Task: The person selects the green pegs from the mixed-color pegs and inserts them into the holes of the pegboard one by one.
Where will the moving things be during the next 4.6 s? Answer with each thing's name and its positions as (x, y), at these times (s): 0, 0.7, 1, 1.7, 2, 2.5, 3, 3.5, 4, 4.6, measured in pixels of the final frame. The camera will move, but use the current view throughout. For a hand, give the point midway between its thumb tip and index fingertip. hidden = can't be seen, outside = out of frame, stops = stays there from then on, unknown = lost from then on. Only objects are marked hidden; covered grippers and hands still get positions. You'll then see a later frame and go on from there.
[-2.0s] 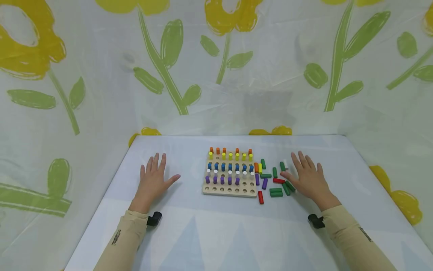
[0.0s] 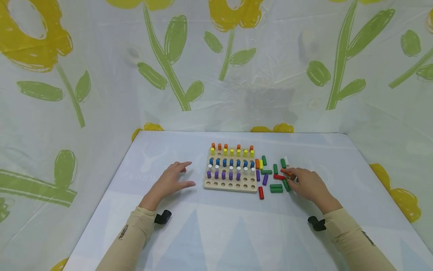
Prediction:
green wooden peg: (292, 178) (293, 179) (292, 178) (293, 177) (293, 176) (291, 174) (289, 173) (286, 172) (281, 172) (273, 171)
left hand: (192, 174) (197, 176) (200, 176) (203, 177) stops
right hand: (287, 177) (287, 181) (288, 181) (289, 180) (290, 179) (289, 177) (287, 175) (285, 174) (280, 174) (268, 174)

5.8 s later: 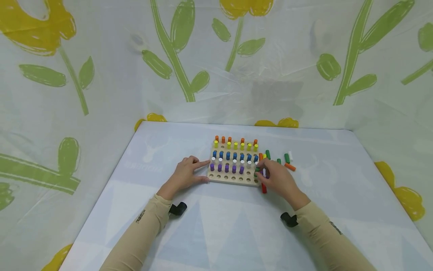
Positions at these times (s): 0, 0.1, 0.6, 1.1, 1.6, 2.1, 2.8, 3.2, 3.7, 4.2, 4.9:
green wooden peg: (258, 169) (257, 170) (249, 170) (243, 171) (235, 171) (228, 172) (219, 172) (214, 173) stops
right hand: (256, 172) (254, 173) (245, 173) (240, 174) (231, 174) (225, 175) (216, 175) (212, 175) (210, 174) (210, 175) (213, 173)

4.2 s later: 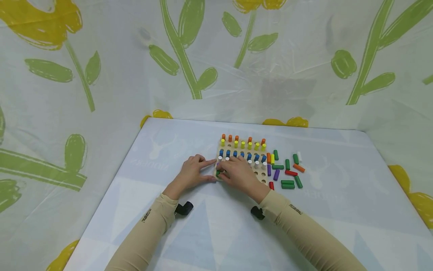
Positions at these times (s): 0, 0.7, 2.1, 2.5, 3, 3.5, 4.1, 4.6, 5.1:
right hand: (216, 175) (220, 173) (234, 175) (239, 175) (242, 175) (246, 175) (253, 174) (262, 172) (268, 170)

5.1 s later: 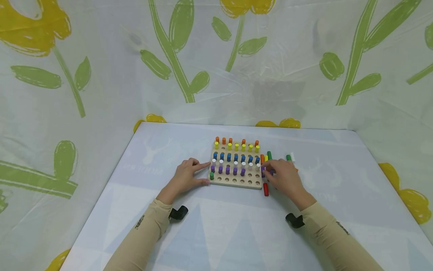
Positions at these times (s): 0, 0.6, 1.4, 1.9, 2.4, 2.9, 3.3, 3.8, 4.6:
right hand: (262, 172) (266, 169) stops

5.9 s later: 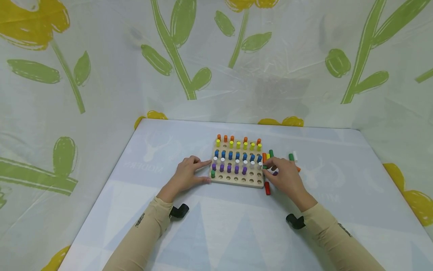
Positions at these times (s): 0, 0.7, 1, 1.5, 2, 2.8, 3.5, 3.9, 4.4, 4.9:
green wooden peg: (266, 167) (260, 170) (257, 171) (253, 172) (249, 173) (242, 173) (235, 174) (230, 175) (226, 175) (222, 174)
right hand: (263, 169) (257, 172) (255, 172) (250, 174) (245, 174) (238, 175) (231, 176) (227, 176) (224, 176) (220, 176)

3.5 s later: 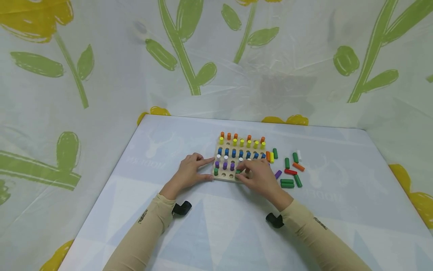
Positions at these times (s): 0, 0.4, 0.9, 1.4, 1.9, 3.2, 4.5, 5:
green wooden peg: (238, 172) (234, 173) (230, 172) (226, 172) stops
right hand: (234, 174) (231, 174) (227, 174) (224, 174) (223, 174) (228, 175) (241, 176) (248, 176)

